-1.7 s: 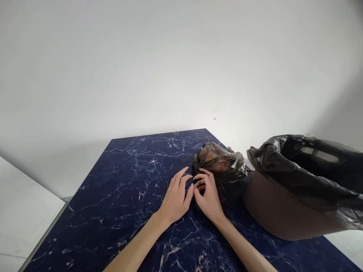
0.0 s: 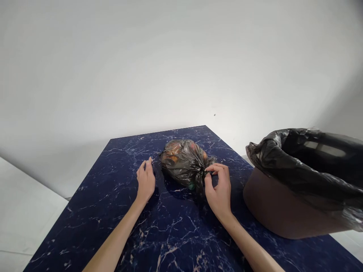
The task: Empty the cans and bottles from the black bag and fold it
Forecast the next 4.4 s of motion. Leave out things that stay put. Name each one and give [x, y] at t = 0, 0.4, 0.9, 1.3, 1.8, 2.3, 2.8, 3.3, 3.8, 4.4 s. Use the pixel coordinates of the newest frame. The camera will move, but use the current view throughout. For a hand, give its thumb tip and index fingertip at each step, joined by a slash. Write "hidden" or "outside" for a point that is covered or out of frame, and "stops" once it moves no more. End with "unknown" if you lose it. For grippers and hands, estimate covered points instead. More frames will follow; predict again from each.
black plastic bag: [186, 162] [182, 162] [173, 163] [176, 162] [177, 160] [178, 162] [178, 164] [180, 166] [181, 169] [174, 174]
right hand: [209, 174]/[206, 172] [198, 176]/[196, 172] [185, 187]/[179, 186] [181, 195]/[173, 191] [179, 195]/[173, 193] [177, 200]/[171, 197] [175, 206]/[169, 205] [174, 208]/[167, 206] [169, 221]/[162, 218] [170, 222]/[162, 217]

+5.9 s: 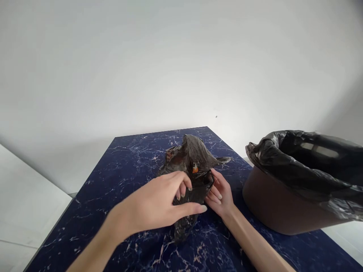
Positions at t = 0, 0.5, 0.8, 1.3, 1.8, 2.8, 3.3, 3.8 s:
black plastic bag: [192, 170] [191, 182] [180, 180] [163, 173] [167, 175] [164, 180] [168, 176] [183, 172]
left hand: [203, 212]/[190, 195] [168, 188]/[165, 193] [138, 172]/[137, 173] [111, 151]/[108, 148] [159, 227]/[170, 230] [184, 200]/[184, 200] [187, 201]/[184, 199] [168, 188]/[166, 189]
right hand: [211, 171]/[211, 188] [214, 172]/[223, 192] [211, 174]/[221, 192] [188, 197]/[185, 199] [196, 204]/[184, 197] [226, 162]/[229, 168] [208, 166]/[209, 169] [207, 166]/[205, 165]

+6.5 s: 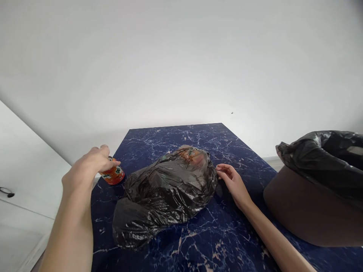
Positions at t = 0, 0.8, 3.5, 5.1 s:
black plastic bag: [169, 190] [175, 182] [193, 181] [205, 174]
right hand: [217, 169]/[218, 167] [217, 167]/[216, 167] [214, 170]/[211, 167] [241, 166]/[234, 168]

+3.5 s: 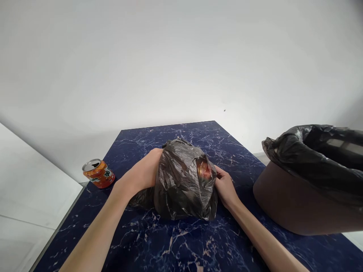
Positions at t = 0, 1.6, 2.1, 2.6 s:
black plastic bag: [183, 181] [197, 173] [195, 190] [195, 199]
right hand: [204, 170]/[201, 166] [231, 164]/[225, 167] [232, 168]/[225, 170] [232, 169]/[229, 171]

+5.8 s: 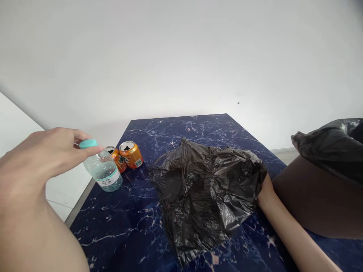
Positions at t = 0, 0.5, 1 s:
clear plastic bottle with teal cap: [102, 167] [107, 178] [107, 178]
left hand: [97, 145]/[84, 145] [139, 149]/[135, 144] [190, 170]/[192, 175]

